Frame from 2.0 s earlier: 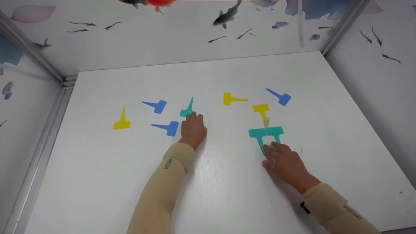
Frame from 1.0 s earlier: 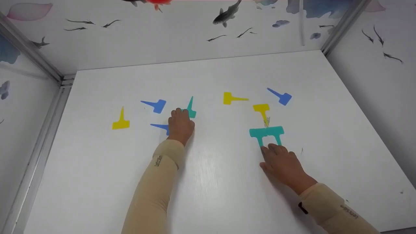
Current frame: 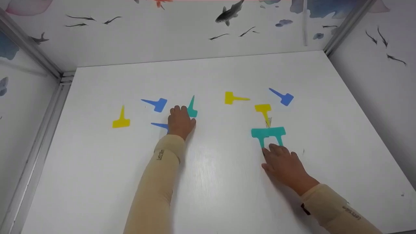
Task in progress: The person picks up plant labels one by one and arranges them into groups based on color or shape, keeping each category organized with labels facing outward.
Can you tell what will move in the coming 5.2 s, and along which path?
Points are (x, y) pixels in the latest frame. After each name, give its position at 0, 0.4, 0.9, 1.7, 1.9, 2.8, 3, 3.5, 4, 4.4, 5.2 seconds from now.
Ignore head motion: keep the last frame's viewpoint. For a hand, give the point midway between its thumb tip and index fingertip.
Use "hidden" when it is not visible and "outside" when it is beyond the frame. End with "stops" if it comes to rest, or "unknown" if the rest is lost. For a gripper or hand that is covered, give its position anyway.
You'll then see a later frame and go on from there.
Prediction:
teal T-shaped plant label: (190, 109) (191, 108) (191, 109) (192, 110) (192, 112) (192, 112) (192, 112) (195, 116) (196, 116) (198, 118) (197, 123)

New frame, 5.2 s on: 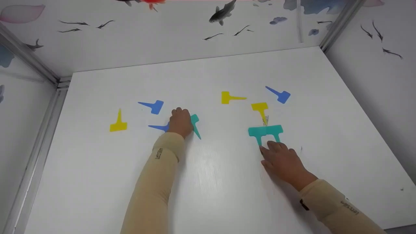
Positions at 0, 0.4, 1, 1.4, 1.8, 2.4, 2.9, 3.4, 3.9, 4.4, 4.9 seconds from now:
teal T-shaped plant label: (194, 124) (194, 125) (194, 128) (202, 132) (211, 135) (225, 138) (230, 139) (235, 139) (237, 138) stops
left hand: (191, 121) (191, 120) (193, 123) (200, 126) (210, 128) (223, 133) (229, 134) (233, 133) (235, 133) stops

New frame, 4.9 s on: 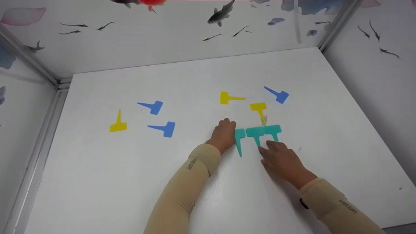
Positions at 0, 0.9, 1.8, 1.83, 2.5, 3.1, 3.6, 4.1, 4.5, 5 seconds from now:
left hand: (236, 134) (237, 134) (238, 134) (238, 134) (237, 134) (222, 133) (217, 135) (206, 136) (192, 135) (179, 132)
right hand: (263, 155) (262, 155) (262, 154) (263, 154) (263, 154) (264, 154) (263, 153) (255, 154) (250, 155) (246, 155)

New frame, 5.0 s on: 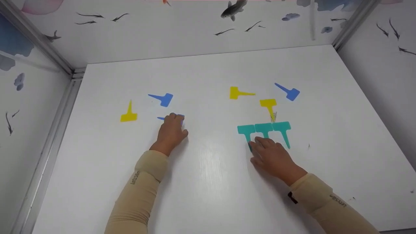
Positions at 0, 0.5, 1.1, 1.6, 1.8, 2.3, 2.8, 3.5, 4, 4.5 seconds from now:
left hand: (188, 124) (181, 123) (175, 121) (175, 121) (175, 121) (174, 123) (174, 124) (174, 126) (175, 126) (181, 128)

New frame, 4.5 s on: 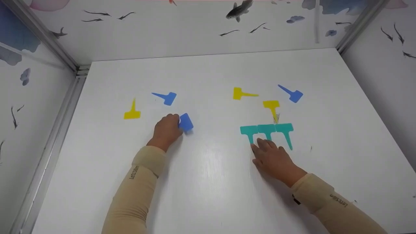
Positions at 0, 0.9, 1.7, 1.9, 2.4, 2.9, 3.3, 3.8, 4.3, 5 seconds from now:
blue T-shaped plant label: (182, 124) (190, 130) (203, 134) (205, 134) (210, 135) (215, 134) (219, 135) (223, 134) (225, 135) (227, 134)
left hand: (184, 127) (190, 132) (203, 137) (205, 137) (210, 136) (214, 135) (218, 135) (222, 136) (225, 135) (227, 133)

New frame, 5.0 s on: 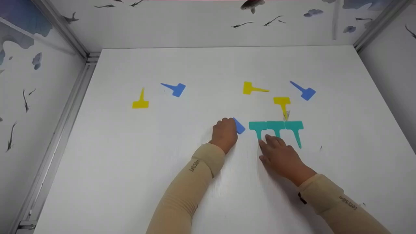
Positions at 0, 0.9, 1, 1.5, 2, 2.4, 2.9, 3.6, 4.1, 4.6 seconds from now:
left hand: (235, 128) (235, 122) (237, 123) (241, 129) (241, 127) (243, 126) stops

